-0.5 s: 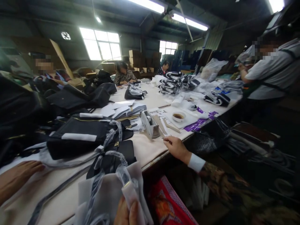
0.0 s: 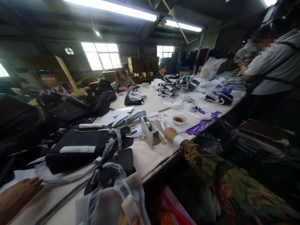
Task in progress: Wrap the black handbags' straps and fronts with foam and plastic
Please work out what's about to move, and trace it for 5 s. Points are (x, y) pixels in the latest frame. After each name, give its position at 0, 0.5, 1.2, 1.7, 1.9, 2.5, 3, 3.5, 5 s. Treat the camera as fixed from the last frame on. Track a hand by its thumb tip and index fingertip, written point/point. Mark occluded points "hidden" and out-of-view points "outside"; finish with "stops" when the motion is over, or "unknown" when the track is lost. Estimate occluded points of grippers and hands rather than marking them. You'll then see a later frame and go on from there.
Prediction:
black handbag with foam front and wrapped straps: hidden (110, 208) (108, 223) (108, 223) (108, 222) (108, 222) (109, 223) (108, 220) (108, 219)
white wrapping strip: (164, 127) (164, 137) (150, 163) (152, 157) (152, 158) (152, 158) (150, 158) (156, 154) (156, 169)
right hand: (161, 133)/(164, 130) (168, 142)/(165, 138) (143, 164)/(148, 160) (145, 159)/(147, 160) (144, 157)/(147, 158) (144, 158)/(144, 158) (147, 158)/(145, 158) (170, 132)/(166, 132) (144, 159)/(143, 152)

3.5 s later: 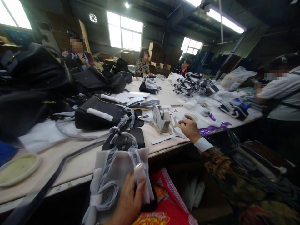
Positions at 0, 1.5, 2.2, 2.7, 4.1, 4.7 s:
black handbag with foam front and wrapped straps: (122, 170) (122, 169) (123, 169) (125, 167) (120, 175) (117, 175)
white wrapping strip: (164, 139) (165, 149) (159, 164) (165, 222) (143, 186) (145, 185)
left hand: (142, 182)/(144, 173) (143, 182)/(145, 173) (143, 183)/(144, 176) (144, 183)/(145, 180) (144, 193)/(148, 183) (148, 193)/(148, 190)
right hand: (183, 124)/(178, 123) (157, 138)/(155, 133) (159, 168)/(153, 157) outside (141, 196)/(138, 190) (140, 193)/(139, 187)

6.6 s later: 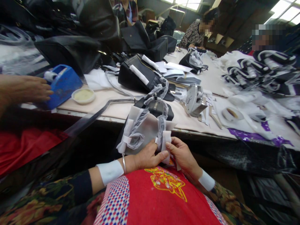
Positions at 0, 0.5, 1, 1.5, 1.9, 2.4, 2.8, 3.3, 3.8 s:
white wrapping strip: (166, 141) (166, 141) (165, 139) (166, 138) (164, 139) (154, 137) (153, 141) hidden hidden
left hand: (167, 154)/(168, 146) (164, 146)/(165, 144) (165, 147)/(161, 151) (164, 146)/(162, 152) (163, 146)/(164, 149) (158, 146)/(162, 144) (160, 150)/(162, 145) (163, 146)/(164, 151) (160, 149)/(160, 149)
right hand: (166, 143)/(165, 141) (170, 155)/(168, 147) (172, 145)/(168, 146) (171, 144)/(168, 145) (178, 162)/(170, 152) (156, 145)/(156, 146) (152, 143)/(153, 146) (154, 138)/(149, 140) (148, 145)/(150, 150)

